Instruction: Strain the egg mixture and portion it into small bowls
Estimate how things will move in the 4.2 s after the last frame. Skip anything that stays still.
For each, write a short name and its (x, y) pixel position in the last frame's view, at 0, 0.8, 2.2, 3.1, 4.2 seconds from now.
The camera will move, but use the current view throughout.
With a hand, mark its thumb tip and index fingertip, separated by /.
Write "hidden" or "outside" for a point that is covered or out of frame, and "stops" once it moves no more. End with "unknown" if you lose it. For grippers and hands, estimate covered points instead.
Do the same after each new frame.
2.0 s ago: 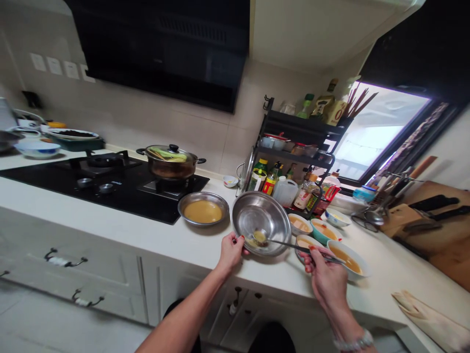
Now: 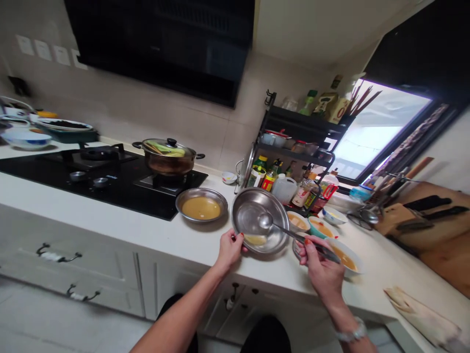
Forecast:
metal ladle: (288, 232) (287, 252) (244, 206) (231, 208) (255, 212)
left hand: (245, 233)/(241, 239) (250, 237)/(248, 241) (253, 229)/(250, 235) (190, 212)/(192, 220) (194, 216)/(192, 224)
right hand: (308, 240)/(305, 238) (307, 260)/(305, 259) (260, 201)/(260, 204) (247, 202)/(249, 204) (267, 218)/(264, 214)

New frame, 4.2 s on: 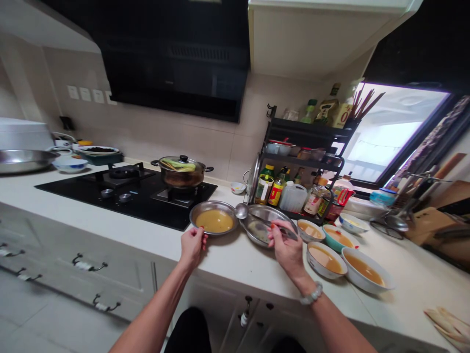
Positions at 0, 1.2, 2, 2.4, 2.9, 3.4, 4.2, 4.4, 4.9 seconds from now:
metal ladle: (261, 221) (259, 218) (263, 220) (238, 227) (248, 223) (285, 226) (242, 224) (238, 227) (249, 220)
right hand: (274, 226)/(271, 223) (277, 212)/(279, 214) (274, 228)/(273, 223) (246, 223)/(245, 224) (263, 217)/(265, 219) (299, 223)/(300, 225) (252, 228)/(249, 226) (246, 224)/(246, 225) (264, 215)/(266, 218)

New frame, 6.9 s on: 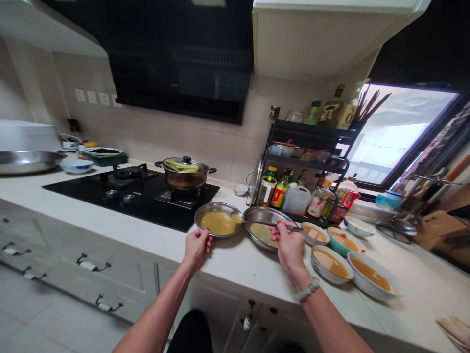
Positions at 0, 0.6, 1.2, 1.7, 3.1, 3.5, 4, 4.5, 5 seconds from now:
metal ladle: (261, 223) (291, 235) (241, 227) (247, 226) (238, 225) (243, 226) (274, 223) (289, 234) (239, 227)
right hand: (278, 219)/(281, 222) (299, 242)/(294, 237) (249, 229)/(247, 227) (262, 221)/(263, 223) (245, 224)/(243, 225) (256, 221)/(257, 223) (290, 218)/(292, 221) (294, 242)/(290, 238) (247, 229)/(245, 228)

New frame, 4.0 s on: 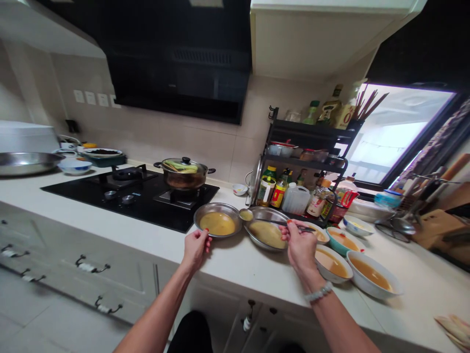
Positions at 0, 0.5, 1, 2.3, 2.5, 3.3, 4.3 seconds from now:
metal ladle: (273, 223) (288, 233) (238, 227) (290, 235) (271, 227) (237, 226) (287, 231)
right hand: (288, 218)/(291, 220) (293, 242)/(289, 238) (247, 229)/(245, 228) (296, 244)/(292, 240) (284, 237)/(280, 232) (250, 220)/(251, 222) (296, 236)/(294, 231)

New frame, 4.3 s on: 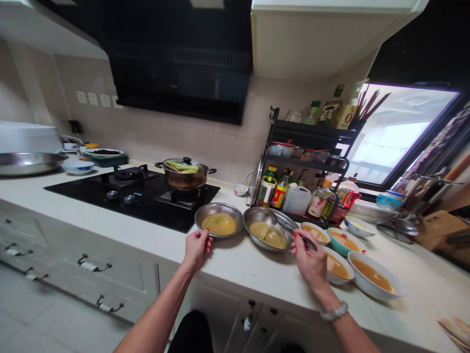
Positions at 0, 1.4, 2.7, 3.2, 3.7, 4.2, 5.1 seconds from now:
metal ladle: (288, 231) (244, 230) (271, 226) (244, 230) (236, 234) (244, 228) (289, 229)
right hand: (296, 236)/(294, 232) (258, 226)/(259, 228) (280, 235)/(277, 230) (253, 234)/(249, 232) (249, 228)/(249, 230) (259, 224)/(261, 226) (302, 226)/(305, 228)

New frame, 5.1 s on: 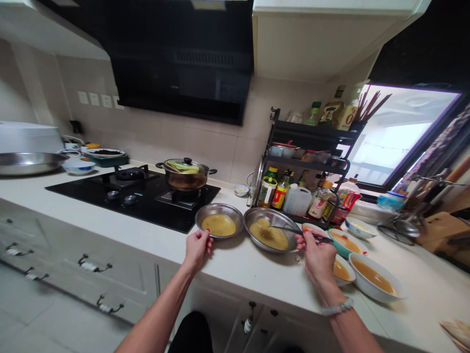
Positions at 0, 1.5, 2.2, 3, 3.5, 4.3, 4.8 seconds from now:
metal ladle: (289, 230) (288, 241) (290, 241) (253, 225) (246, 231) (291, 232) (249, 230)
right hand: (303, 227)/(306, 229) (302, 237)/(303, 240) (304, 238)/(306, 241) (265, 232)/(261, 228) (258, 224)/(258, 228) (301, 232)/(300, 230) (259, 234)/(255, 230)

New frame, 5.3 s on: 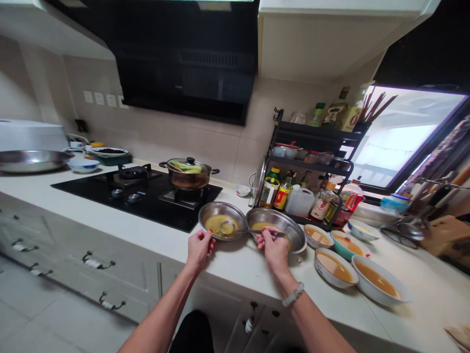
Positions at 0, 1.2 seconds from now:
metal ladle: (248, 231) (269, 227)
right hand: (264, 225)/(264, 229) (282, 237)/(278, 233)

